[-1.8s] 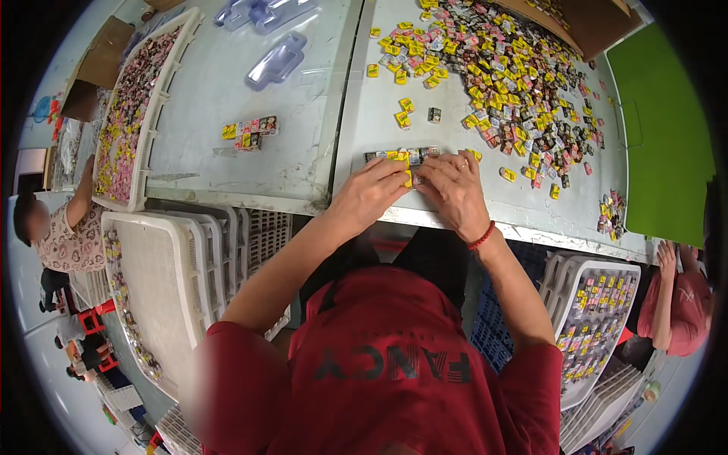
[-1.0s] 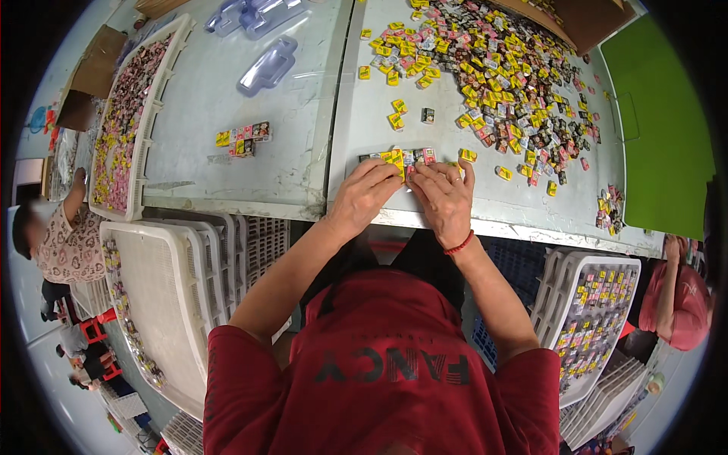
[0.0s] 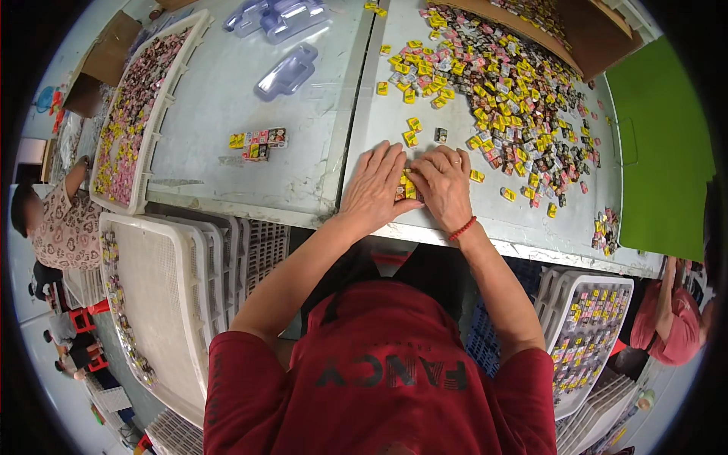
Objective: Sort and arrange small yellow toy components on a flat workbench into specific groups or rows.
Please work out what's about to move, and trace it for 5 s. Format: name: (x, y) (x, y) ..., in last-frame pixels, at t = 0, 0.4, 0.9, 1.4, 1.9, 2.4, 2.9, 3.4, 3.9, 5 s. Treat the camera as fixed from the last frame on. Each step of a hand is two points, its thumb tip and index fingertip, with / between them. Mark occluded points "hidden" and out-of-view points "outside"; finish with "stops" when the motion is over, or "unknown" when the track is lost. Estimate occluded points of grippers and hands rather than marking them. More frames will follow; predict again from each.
clear blister tray filled with toy pieces: (407, 183) (406, 183) (408, 183) (416, 182) (420, 188) (411, 180) (263, 142) (252, 144) (260, 141) (260, 141)
clear T-shaped blister tray: hidden hidden hidden hidden hidden hidden hidden hidden (290, 67) (394, 198)
left hand: (415, 204)/(401, 155) (413, 204)/(401, 154) (370, 181)/(361, 165) (409, 204)/(406, 155) (424, 203)/(422, 158) (413, 160)/(412, 162) (286, 119)/(288, 116) (266, 122)/(267, 119) (300, 85)/(293, 83) (385, 198)/(394, 191)
right hand: (411, 174)/(413, 165) (411, 171)/(416, 163) (451, 183)/(457, 175) (472, 186)/(477, 175) (475, 198)/(478, 186) (468, 196)/(470, 186) (473, 196)/(474, 186) (473, 196)/(474, 188) (461, 197)/(464, 189) (451, 187)/(461, 173)

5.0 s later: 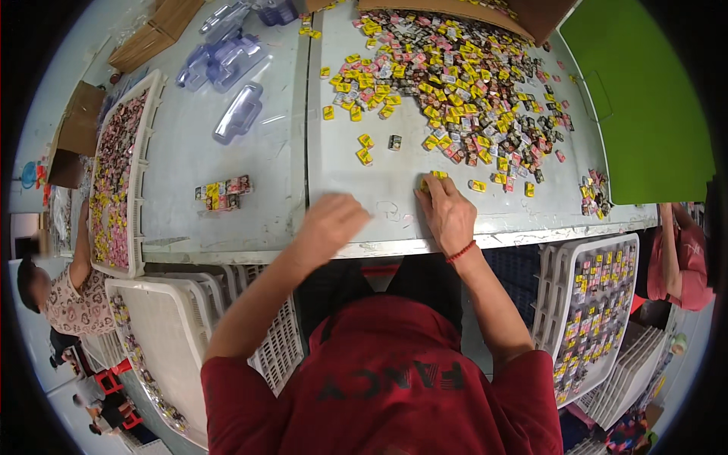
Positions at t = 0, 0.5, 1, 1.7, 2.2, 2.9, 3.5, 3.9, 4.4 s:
clear T-shaped blister tray: (355, 222) (383, 213) (377, 209) stops
small yellow toy piece: (439, 175) (442, 160) hidden hidden hidden hidden hidden hidden hidden
small yellow toy piece: (424, 184) (423, 162) (425, 161) (425, 143) (439, 157) (434, 155) (452, 167) (437, 182) (445, 183)
small brown toy piece: hidden hidden (483, 151) (483, 151) (483, 151) (483, 151) (464, 177) (452, 184) (454, 182)
left hand: (355, 219)/(360, 211) (414, 196)/(418, 182) (431, 169)/(434, 150) (422, 151)/(426, 133) (427, 165)/(439, 150) (431, 167)/(436, 150) (441, 176)/(452, 161) (429, 192)/(437, 176) (439, 198)/(447, 171)
right hand: (420, 192)/(427, 176) (477, 168)/(481, 156) (466, 173)/(474, 157) (462, 170)/(470, 152) (460, 173)/(467, 157) (463, 187)/(471, 173) (458, 190)/(471, 179) (463, 196)/(472, 182) (476, 184)/(479, 166)

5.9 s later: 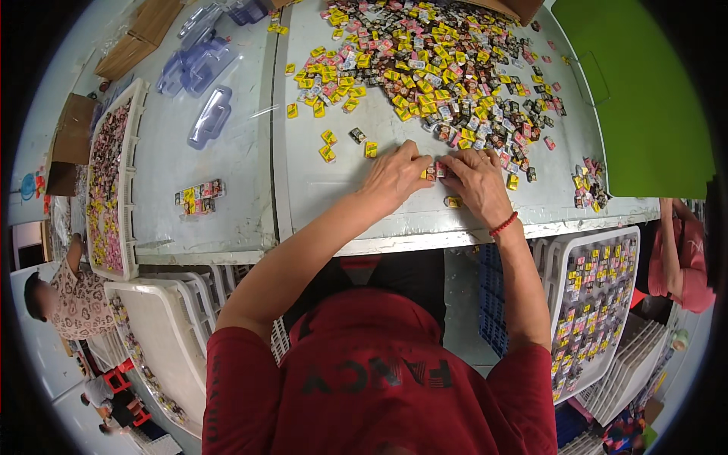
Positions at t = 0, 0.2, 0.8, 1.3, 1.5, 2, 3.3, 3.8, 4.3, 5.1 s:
small black toy piece: (357, 135) (357, 135) (357, 135) (357, 135) (357, 135) (357, 135) (360, 138) (366, 140) (366, 139) (380, 190)
small yellow toy piece: (424, 174) (408, 176) (366, 180) (327, 186) (322, 193) stops
small brown toy piece: (431, 173) (431, 172) (376, 167) (334, 184) (328, 192) stops
small pink toy piece: (440, 171) (433, 175) (362, 176) (328, 195) (328, 199) (331, 202) (341, 193) stops
left hand: (425, 187)/(428, 161) (426, 187)/(428, 163) (377, 179)/(378, 158) (335, 195)/(334, 176) (329, 202)/(327, 182) (332, 203)/(329, 186) (343, 160)/(337, 146) (327, 159)/(324, 143) (329, 104)/(339, 89) (359, 191)/(359, 182)
right hand: (450, 180)/(446, 159) (451, 185)/(447, 164) (404, 176)/(397, 159) (359, 196)/(356, 177) (360, 201)/(356, 183) (355, 205)/(354, 192) (369, 145)/(362, 129) (370, 148)/(366, 129) (370, 145)/(367, 130) (386, 197)/(388, 182)

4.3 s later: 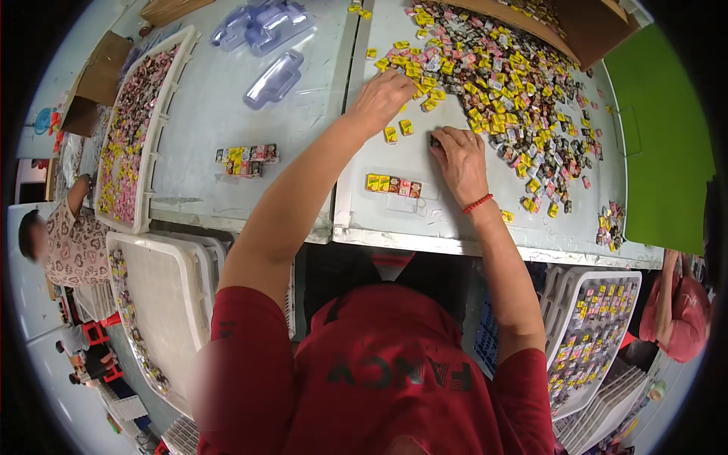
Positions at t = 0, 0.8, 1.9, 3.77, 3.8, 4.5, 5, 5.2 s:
small black toy piece: (436, 141) (445, 192) (445, 193) (445, 193) (445, 193) (445, 193) hidden hidden
small pink toy piece: hidden hidden hidden (437, 142) (439, 145) (447, 155) (439, 188) hidden
small yellow toy piece: (390, 134) (390, 134) (390, 134) (390, 134) (390, 134) (377, 129) (395, 149) (412, 200)
left hand: (403, 98)/(416, 86) (423, 188)/(423, 180) (407, 162)/(406, 150) (390, 110)/(386, 100) (386, 117)/(380, 107) (375, 143)/(369, 128) (390, 158)/(387, 145) (407, 208)/(408, 194)
right hand: (435, 147)/(436, 132) (444, 200)/(451, 186) (459, 191)/(463, 176) (434, 146)/(440, 131) (437, 149)/(443, 134) (447, 160)/(451, 149) (442, 191)/(443, 180) (426, 209)/(427, 199)

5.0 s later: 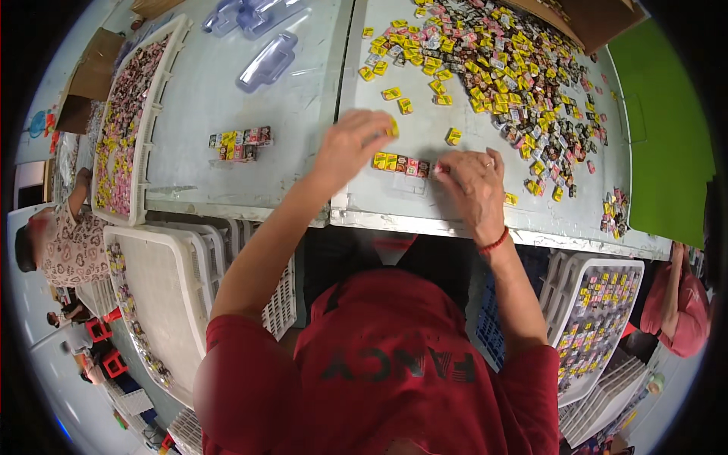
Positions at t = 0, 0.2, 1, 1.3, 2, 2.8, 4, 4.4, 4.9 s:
clear T-shaped blister tray: (406, 172) (413, 172) (412, 176) (414, 177) (405, 178) (390, 165) (239, 143) stops
small pink toy piece: (439, 169) hidden hidden hidden (416, 190) hidden hidden hidden hidden
small yellow toy piece: (392, 129) (411, 182) (408, 189) (409, 191) (401, 189) hidden hidden hidden hidden
left hand: (387, 139)/(385, 125) (406, 191)/(407, 176) (403, 196)/(405, 185) (400, 198)/(404, 185) (384, 190)/(387, 168) (347, 146)/(343, 133) (219, 138)/(209, 128) (388, 108)/(363, 74) (421, 58)/(412, 36)
right hand: (442, 173)/(443, 161) (426, 192)/(427, 181) (420, 198)/(421, 186) (420, 201)/(419, 187) (431, 200)/(438, 177) (437, 165)/(441, 148) (310, 139)/(310, 115) (431, 57)/(454, 34) (439, 108)/(440, 85)

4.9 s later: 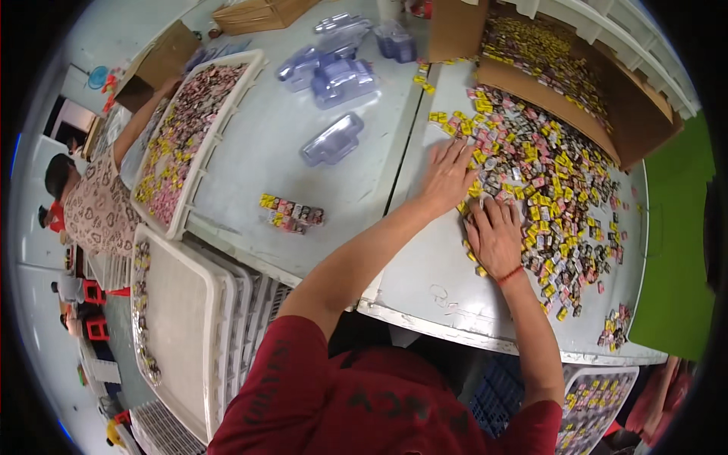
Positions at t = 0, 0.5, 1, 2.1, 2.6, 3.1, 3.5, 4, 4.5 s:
empty clear blister tray: hidden (330, 133) (338, 134) (424, 273) stops
left hand: (467, 169)/(464, 146) (343, 153)/(335, 147) (343, 152)/(338, 148) (424, 302)/(430, 293) (453, 223)/(466, 202) (438, 232)/(447, 220) (434, 232)/(440, 214) (438, 238)/(441, 225) (441, 243)/(447, 225)
right hand: (473, 220)/(478, 200) (461, 237)/(470, 212) (443, 226)/(452, 201) (495, 275)/(497, 259) (473, 238)/(481, 218) (481, 238)/(487, 226) (479, 235)/(483, 225) (470, 225)/(473, 218) (471, 224)/(468, 214)

